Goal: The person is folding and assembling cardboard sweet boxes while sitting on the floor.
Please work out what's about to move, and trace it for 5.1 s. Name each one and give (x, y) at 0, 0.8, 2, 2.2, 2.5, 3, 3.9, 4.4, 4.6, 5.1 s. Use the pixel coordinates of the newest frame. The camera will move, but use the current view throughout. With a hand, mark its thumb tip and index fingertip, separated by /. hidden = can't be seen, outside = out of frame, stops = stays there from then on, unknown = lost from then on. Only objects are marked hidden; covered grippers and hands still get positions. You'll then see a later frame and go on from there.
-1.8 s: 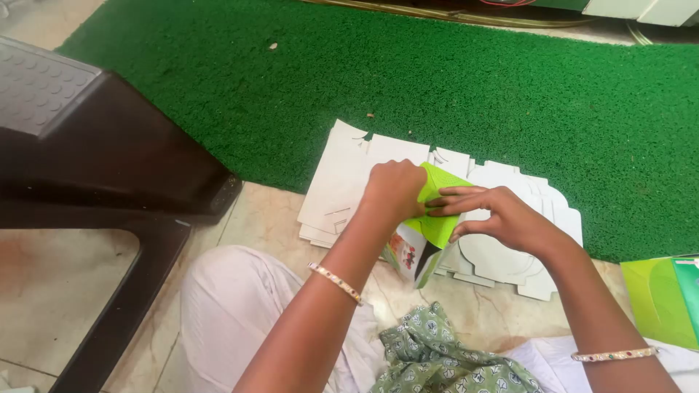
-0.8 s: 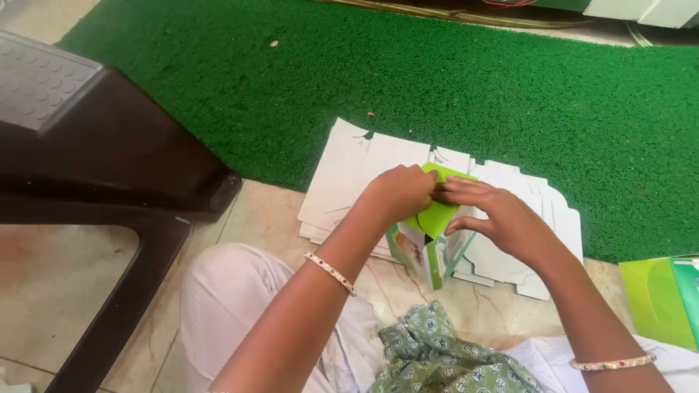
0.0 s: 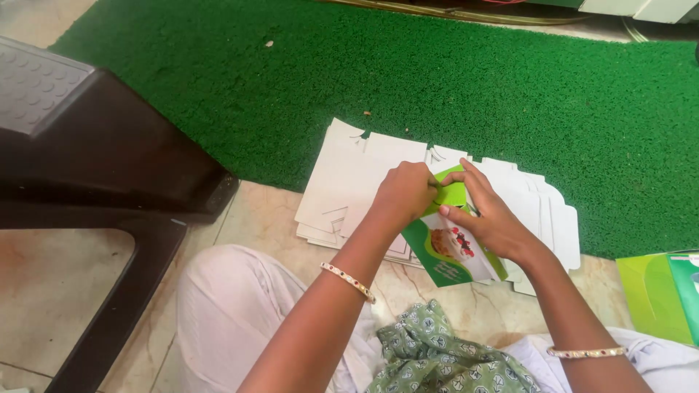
green and white printed sweet box: (452, 231) (479, 240) (483, 236) (484, 240) (452, 257) (440, 247) (440, 262) (436, 267) (435, 268) (435, 282)
left hand: (431, 190)/(437, 186) (449, 235)/(485, 197) (461, 259)/(478, 204) (455, 271)/(472, 191) (408, 274)/(431, 207) (404, 208)/(407, 209) (441, 211)/(409, 219) (446, 248)/(397, 217) (445, 242)/(392, 218) (439, 251)/(402, 226)
right hand: (442, 212)/(445, 182) (491, 228)/(487, 175) (479, 217)/(474, 202) (463, 219)/(459, 193) (467, 259)/(449, 219) (463, 222)/(449, 215) (440, 263)/(445, 219) (450, 243)/(435, 226) (447, 236)/(433, 225) (443, 244)/(425, 231)

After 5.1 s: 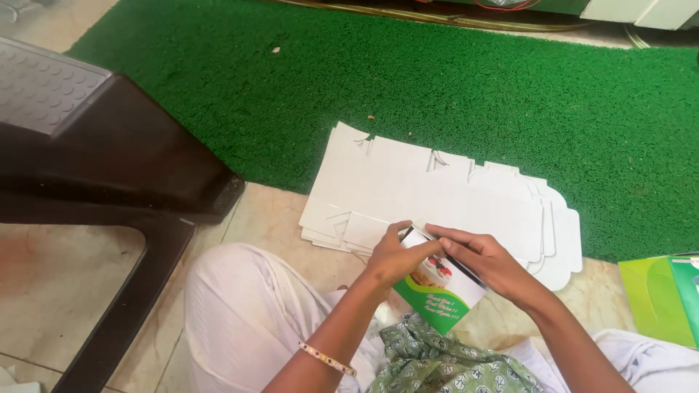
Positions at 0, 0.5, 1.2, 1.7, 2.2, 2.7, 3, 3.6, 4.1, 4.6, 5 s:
green and white printed sweet box: (437, 281) (437, 270) (453, 205) (457, 211) (463, 192) (465, 182) (471, 149) (643, 157) (667, 184) (670, 204) (670, 204)
left hand: (441, 250)/(405, 226) (439, 240)/(413, 222) (443, 193)/(428, 192) (440, 174)/(436, 195) (423, 160)/(420, 164) (429, 170)/(414, 164) (445, 159)/(419, 151) (414, 245)/(394, 227) (374, 212)/(340, 196) (322, 181)/(300, 174) (328, 171)/(324, 167)
right hand: (445, 243)/(427, 231) (449, 248)/(433, 225) (447, 194)/(435, 177) (452, 189)/(442, 180) (476, 181)/(481, 178) (468, 203)/(474, 195) (449, 227)/(456, 160) (618, 213)/(631, 162) (627, 233)/(643, 209) (522, 216)/(544, 205) (525, 225)/(554, 218)

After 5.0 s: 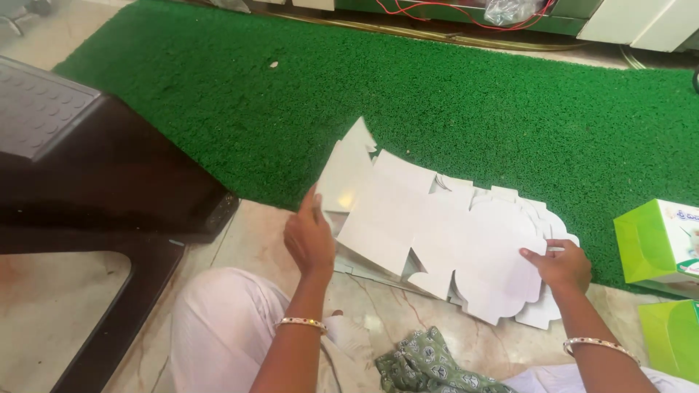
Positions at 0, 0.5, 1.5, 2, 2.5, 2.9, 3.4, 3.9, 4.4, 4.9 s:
white and lime die-cut box blank: (421, 229) (441, 230) (444, 219) (458, 246) (477, 252) (452, 252) (447, 252) (432, 252) (450, 255) (456, 264)
left hand: (317, 201)/(314, 196) (421, 201)/(425, 165) (371, 133)/(377, 96) (462, 141)/(467, 107) (487, 191)/(461, 157) (409, 147)/(397, 133) (425, 159)/(426, 134) (417, 150)/(418, 138) (421, 143)/(423, 132) (436, 146)/(433, 134)
right hand: (520, 254)/(550, 247) (474, 200)/(522, 151) (476, 111)/(493, 99) (510, 117)/(511, 99) (527, 120)/(505, 105) (501, 166)/(480, 131) (465, 140)/(465, 132) (487, 148)/(487, 147) (514, 221)/(500, 221) (482, 214)/(464, 208)

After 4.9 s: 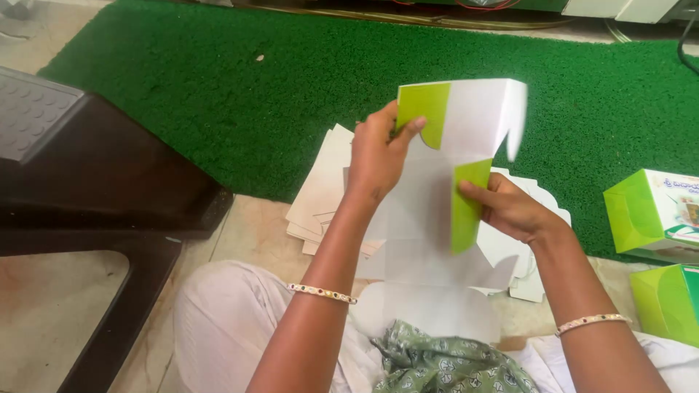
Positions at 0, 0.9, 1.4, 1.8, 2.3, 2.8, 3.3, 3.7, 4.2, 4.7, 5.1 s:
white and lime die-cut box blank: (439, 216) (461, 216) (431, 206) (415, 201) (426, 192) (458, 175) (420, 163) (408, 161) (425, 171) (428, 165) (441, 152)
left hand: (421, 119)/(417, 107) (449, 206)/(443, 167) (418, 168)/(412, 175) (389, 154)/(390, 165) (397, 146)/(405, 160) (394, 210)/(420, 208) (398, 207)/(402, 204) (386, 195)/(389, 196) (399, 184)/(407, 185) (375, 180)/(395, 193) (411, 176)/(391, 180)
right hand: (469, 185)/(452, 181) (480, 170)/(466, 170) (480, 169)/(462, 186) (482, 227)/(463, 223) (430, 227)/(430, 223) (455, 199)/(456, 197) (450, 203)/(445, 199) (490, 242)/(472, 230) (437, 240)/(438, 250) (437, 226)/(443, 239) (428, 220)/(427, 228)

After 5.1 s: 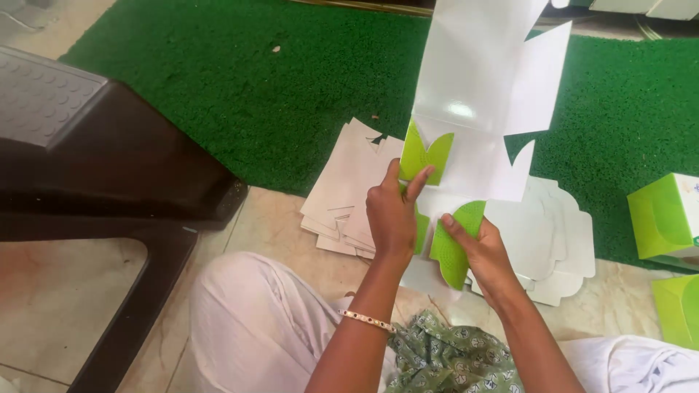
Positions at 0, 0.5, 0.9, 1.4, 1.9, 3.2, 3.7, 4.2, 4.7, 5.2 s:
white and lime die-cut box blank: (464, 147) (436, 195) (442, 202) (434, 204) (457, 234) (451, 192) (442, 176) (441, 187) (438, 185) (453, 189)
left hand: (432, 171)/(411, 175) (409, 163)/(394, 179) (426, 205)/(396, 187) (399, 218)/(392, 203) (422, 252)/(419, 231) (450, 179)/(438, 161) (470, 160)/(465, 154) (411, 141)/(415, 148) (408, 155)/(398, 152) (447, 179)/(425, 173)
right hand: (447, 217)/(444, 225) (421, 299)/(420, 275) (410, 284)/(411, 280) (474, 268)/(490, 219) (502, 228)/(506, 210) (494, 192)/(492, 168) (482, 183)/(474, 160) (484, 194)/(464, 170) (486, 192)/(471, 164) (472, 185)/(464, 165)

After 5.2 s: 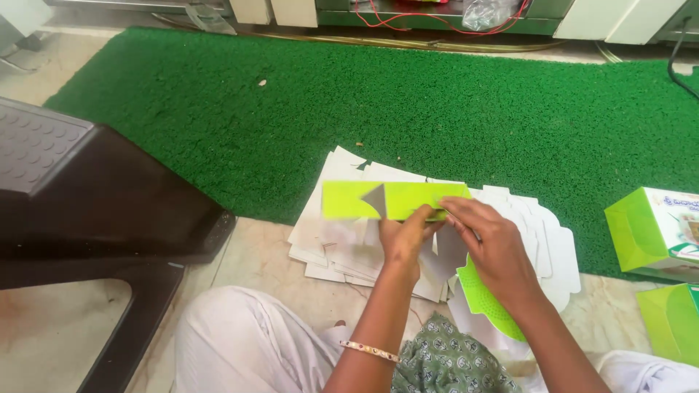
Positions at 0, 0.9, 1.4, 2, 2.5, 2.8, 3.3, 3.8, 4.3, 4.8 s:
white and lime die-cut box blank: (437, 224) (438, 228) (447, 239) (435, 238) (456, 257) (491, 244) (470, 248) (438, 208) (428, 203) (436, 208)
left hand: (431, 213)/(411, 208) (434, 211)/(434, 208) (441, 220)/(444, 220) (410, 230)/(407, 212) (368, 218)/(314, 215) (396, 226)/(394, 223) (428, 242)/(389, 216) (404, 213)/(360, 229) (400, 221)/(382, 224) (419, 224)/(399, 231)
right hand: (453, 221)/(445, 201) (445, 232)/(431, 205) (432, 264)/(445, 185) (431, 251)/(450, 201) (480, 213)/(468, 217) (514, 234)/(508, 209) (557, 189)/(532, 190) (466, 226)/(483, 198) (455, 230)/(450, 199) (471, 222)/(462, 203)

